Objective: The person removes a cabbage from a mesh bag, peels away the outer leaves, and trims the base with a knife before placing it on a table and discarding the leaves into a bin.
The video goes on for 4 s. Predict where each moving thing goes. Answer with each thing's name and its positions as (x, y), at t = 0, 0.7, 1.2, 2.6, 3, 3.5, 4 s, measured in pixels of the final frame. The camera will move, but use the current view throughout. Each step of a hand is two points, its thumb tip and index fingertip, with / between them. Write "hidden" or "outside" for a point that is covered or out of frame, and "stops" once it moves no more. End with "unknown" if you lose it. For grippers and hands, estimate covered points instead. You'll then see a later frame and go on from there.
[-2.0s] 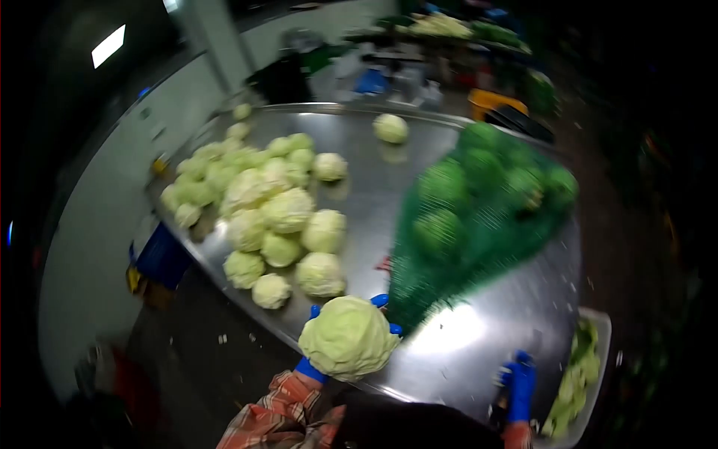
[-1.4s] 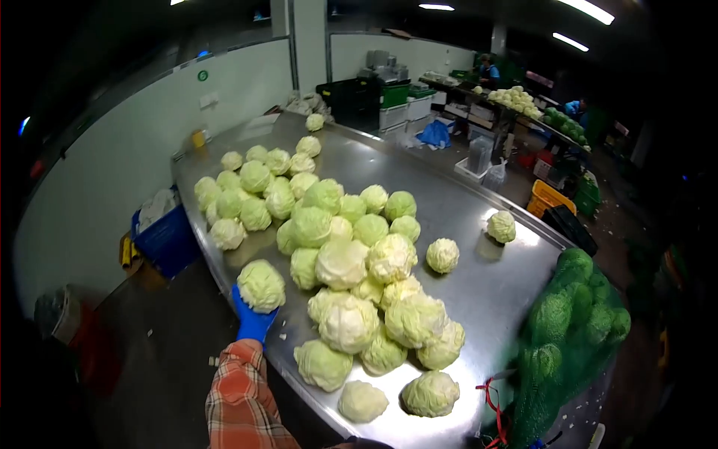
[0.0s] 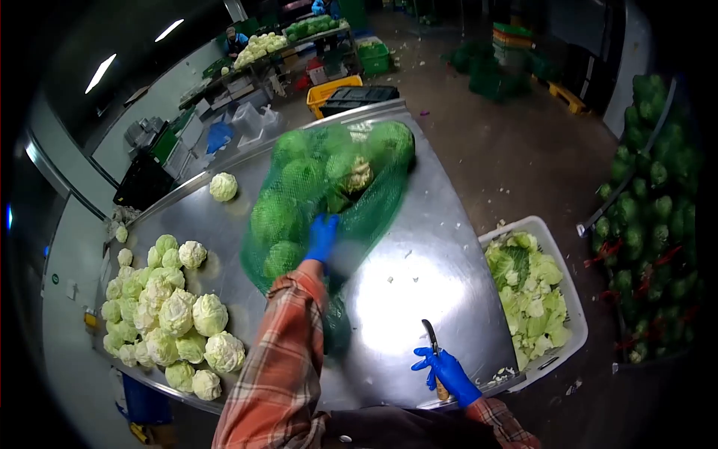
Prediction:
green cabbage: (284, 262) (349, 298) (404, 382) (437, 340) (448, 340) (404, 365) (415, 354)
green mesh bag: (323, 213) (319, 236) stops
left hand: (332, 217)/(324, 211) (330, 288)/(320, 261) (387, 383)/(388, 363) (448, 344)/(413, 317) (458, 350)/(434, 320) (403, 370)/(388, 352) (417, 360)/(390, 334)
right hand: (429, 355)/(420, 355) (425, 356)/(423, 353) (431, 371)/(429, 361) (460, 353)/(461, 348) (459, 348)/(457, 339) (438, 366)/(436, 343) (433, 347)/(433, 317)

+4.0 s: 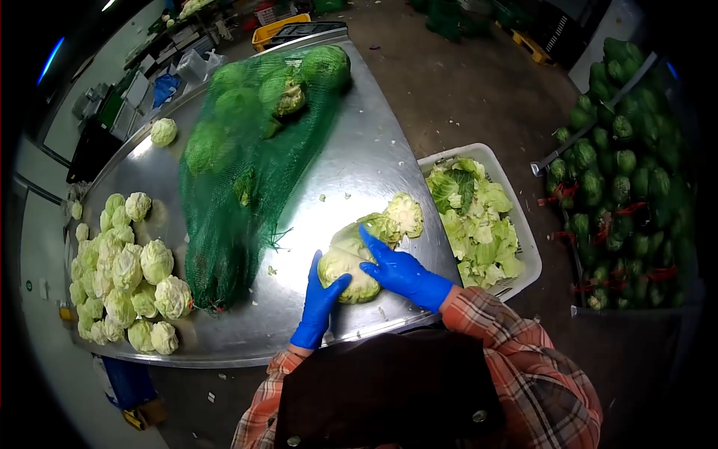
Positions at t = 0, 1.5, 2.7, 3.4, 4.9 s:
green cabbage: (349, 273) (346, 267) (322, 276) (344, 284) (330, 295)
knife: (357, 254) hidden (371, 223) (356, 218) (349, 231)
bunch of loose cabbage leaves: (372, 230) (372, 230) (361, 238) (383, 229) (383, 238)
left hand: (348, 278)/(321, 252) (340, 269)/(309, 261) (295, 280)/(309, 271) (334, 303)/(321, 266) (314, 294)/(301, 278)
right hand: (364, 263)/(362, 230) (380, 261)/(379, 238) (369, 242)/(376, 232) (353, 248)/(360, 230) (346, 260)/(351, 247)

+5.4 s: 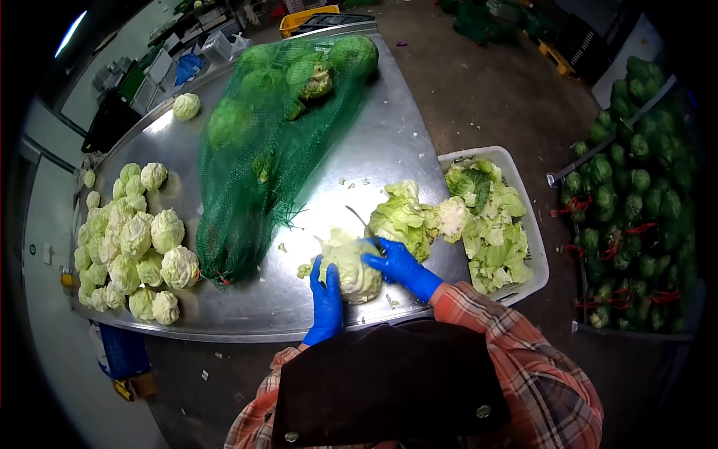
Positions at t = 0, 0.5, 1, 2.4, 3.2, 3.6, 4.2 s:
green cabbage: (351, 269) (338, 264) (330, 259) (325, 260) (323, 266) (316, 275) (274, 282)
knife: (363, 226) hidden hidden (362, 210) (371, 213) (311, 242) hidden
bunch of loose cabbage leaves: (402, 221) (402, 221) (402, 221) (377, 243) (382, 245) (382, 245) (368, 252)
left hand: (334, 269)/(322, 257) (314, 269)/(343, 265) (348, 269)/(303, 241) (329, 267)/(312, 250) (343, 281)/(300, 243) (328, 291)/(289, 257) (292, 293)/(278, 266)
right hand: (359, 256)/(360, 234) (356, 268)/(352, 237) (344, 259)/(346, 231) (365, 232)/(375, 206) (371, 236)/(375, 231) (325, 275)/(324, 246) (346, 252)/(352, 212)

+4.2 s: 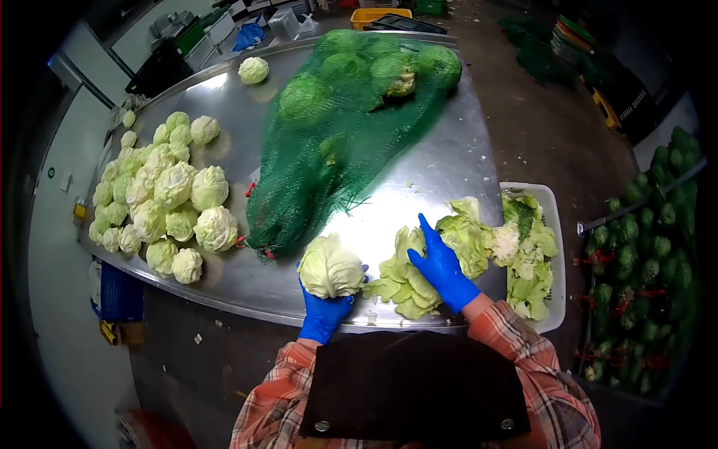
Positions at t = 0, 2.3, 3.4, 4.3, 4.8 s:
large green cabbage: (304, 100) (304, 100) (304, 100) (344, 139) (387, 275)
knife: hidden hidden (394, 249) (431, 231) (425, 232)
green mesh bag: (342, 129) (342, 129) (354, 117) (366, 104) (347, 131)

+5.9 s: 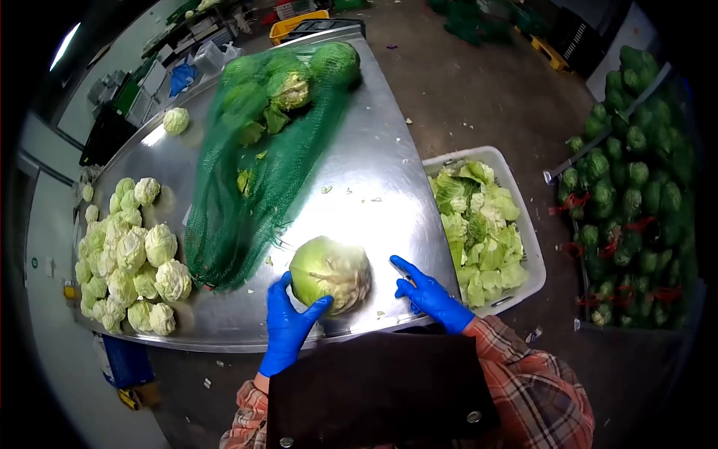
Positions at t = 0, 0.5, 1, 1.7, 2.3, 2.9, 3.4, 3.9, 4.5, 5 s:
large green cabbage: (330, 275) (328, 266) (333, 260) (330, 263) (333, 254) (349, 239) (354, 269) (335, 281) (327, 296) (337, 288)
knife: (360, 257) (369, 272) (360, 256) hidden hidden (360, 200) (379, 227) (369, 231) (356, 236) (350, 265)
left hand: (327, 296)/(292, 265) (328, 272)/(293, 233) (336, 256)/(299, 224) (330, 277)/(293, 238) (318, 254)/(302, 228) (325, 247)/(308, 223) (349, 269)/(327, 235) (324, 289)/(298, 256) (316, 301)/(291, 259) (331, 295)/(307, 261)
right hand: (399, 284)/(395, 265) (374, 287)/(376, 274) (372, 275)/(374, 264) (367, 256)/(370, 244) (380, 240)/(383, 217) (367, 216)/(370, 212) (372, 240)/(386, 237) (362, 267)/(373, 236) (356, 259)/(361, 261) (357, 279)/(363, 250)

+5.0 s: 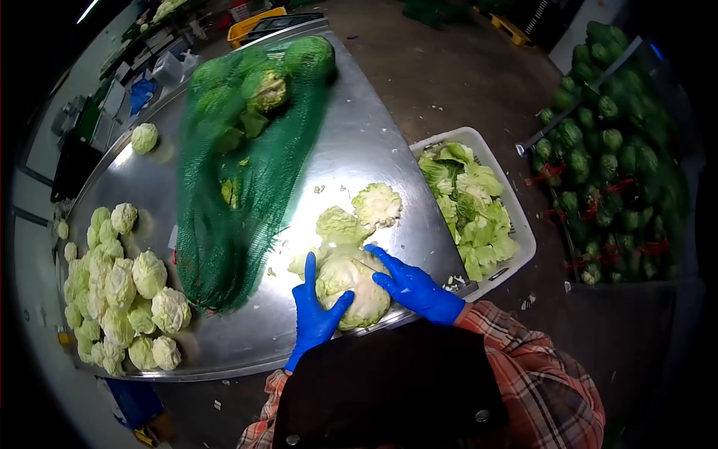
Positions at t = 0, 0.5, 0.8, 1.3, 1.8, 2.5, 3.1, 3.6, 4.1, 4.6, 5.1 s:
large green cabbage: (352, 288) (353, 284) (360, 280) (363, 273) (361, 283) (326, 286) (345, 256) (347, 262) (340, 271) (335, 272) (314, 284)
knife: (365, 264) (360, 224) (371, 257) (366, 245) (376, 230) hidden hidden (368, 199) (371, 190) (345, 225) (375, 197)
cabbage base slice: (377, 205) (377, 205) (377, 205) (377, 205) (377, 205) (377, 205) (377, 205) (377, 205) (377, 205) (377, 205) (413, 171)
bunch of loose cabbage leaves: (341, 227) (341, 227) (341, 227) (341, 227) (341, 227) (355, 245) (358, 221) (358, 221) (358, 221) (358, 221) (385, 207)
left hand: (351, 297)/(317, 266) (346, 298)/(311, 273) (362, 289)/(320, 254) (362, 278)/(329, 251) (354, 291)/(322, 264) (326, 300)/(292, 280) (365, 264)/(305, 231) (363, 280)/(306, 245) (351, 286)/(314, 233) (345, 274)/(307, 235) (283, 288)/(293, 278)
right hand: (375, 276)/(374, 246) (373, 236)/(366, 242) (389, 274)/(390, 246) (384, 260)/(388, 246) (382, 248)/(391, 242) (379, 245)/(386, 229) (357, 232)/(361, 218) (365, 219)/(377, 210) (365, 217)/(379, 197) (350, 249)/(346, 232) (374, 210)/(377, 208)

